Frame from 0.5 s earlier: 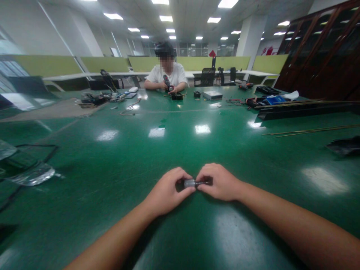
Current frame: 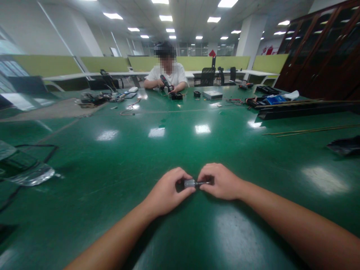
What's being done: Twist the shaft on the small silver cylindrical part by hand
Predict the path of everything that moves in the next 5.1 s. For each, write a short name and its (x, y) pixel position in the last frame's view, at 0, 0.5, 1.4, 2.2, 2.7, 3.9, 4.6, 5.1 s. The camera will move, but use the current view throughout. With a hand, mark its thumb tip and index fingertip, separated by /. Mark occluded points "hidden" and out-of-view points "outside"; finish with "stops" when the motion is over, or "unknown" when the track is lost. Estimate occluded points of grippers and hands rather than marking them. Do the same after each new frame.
right hand: (202, 188)/(200, 185) (203, 188)/(201, 185) (208, 186)/(207, 182) (211, 185)/(210, 183) (214, 183)/(213, 181) (199, 189)/(195, 184) (200, 189)/(198, 185) (199, 189)/(197, 186)

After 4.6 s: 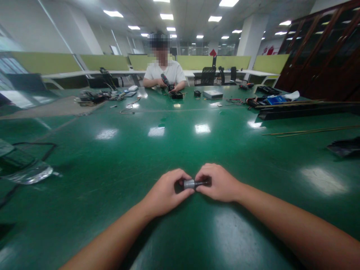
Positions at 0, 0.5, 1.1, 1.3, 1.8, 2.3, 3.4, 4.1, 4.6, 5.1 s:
right hand: (199, 188)/(197, 185) (198, 188)/(197, 186) (199, 189)/(197, 186) (199, 189)/(197, 186) (202, 189)/(200, 186) (204, 189)/(204, 185) (210, 187)/(209, 185) (215, 185)/(214, 181) (195, 189)/(194, 185) (199, 189)/(197, 184)

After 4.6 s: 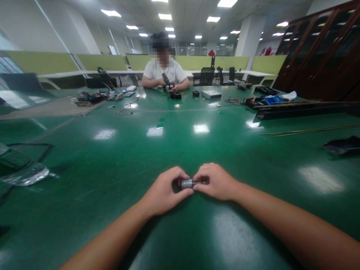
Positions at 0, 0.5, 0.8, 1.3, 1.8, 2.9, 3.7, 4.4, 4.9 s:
right hand: (194, 189)/(193, 185) (198, 189)/(195, 184) (197, 188)/(196, 185) (200, 188)/(199, 187) (201, 188)/(200, 186) (209, 186)/(208, 183) (197, 188)/(198, 187) (195, 188)/(194, 185) (196, 188)/(195, 186)

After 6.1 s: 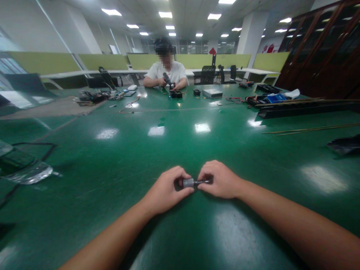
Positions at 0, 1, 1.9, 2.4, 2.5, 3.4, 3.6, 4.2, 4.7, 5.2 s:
right hand: (200, 187)/(201, 185) (208, 186)/(209, 182) (210, 185)/(211, 182) (198, 189)/(194, 183) (199, 188)/(195, 182) (199, 187)/(194, 181) (199, 187)/(194, 182) (199, 191)/(193, 178) (197, 186)/(194, 181) (197, 184)/(195, 181)

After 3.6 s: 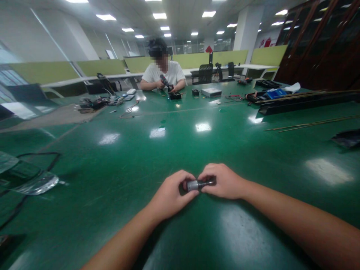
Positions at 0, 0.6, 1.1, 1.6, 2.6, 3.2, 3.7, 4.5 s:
right hand: (204, 190)/(199, 184) (204, 193)/(197, 181) (202, 189)/(199, 183) (202, 187)/(199, 183) (203, 186)/(198, 183) (202, 187)/(199, 182) (203, 188)/(201, 182) (212, 182)/(211, 181)

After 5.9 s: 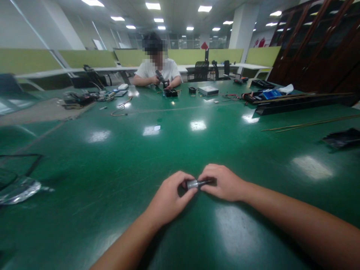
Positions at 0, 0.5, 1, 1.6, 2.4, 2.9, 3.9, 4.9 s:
right hand: (203, 189)/(199, 185) (202, 188)/(199, 186) (203, 188)/(201, 186) (207, 189)/(205, 186) (211, 186)/(212, 184) (217, 184)/(216, 182) (204, 192)/(200, 184) (203, 191)/(200, 188)

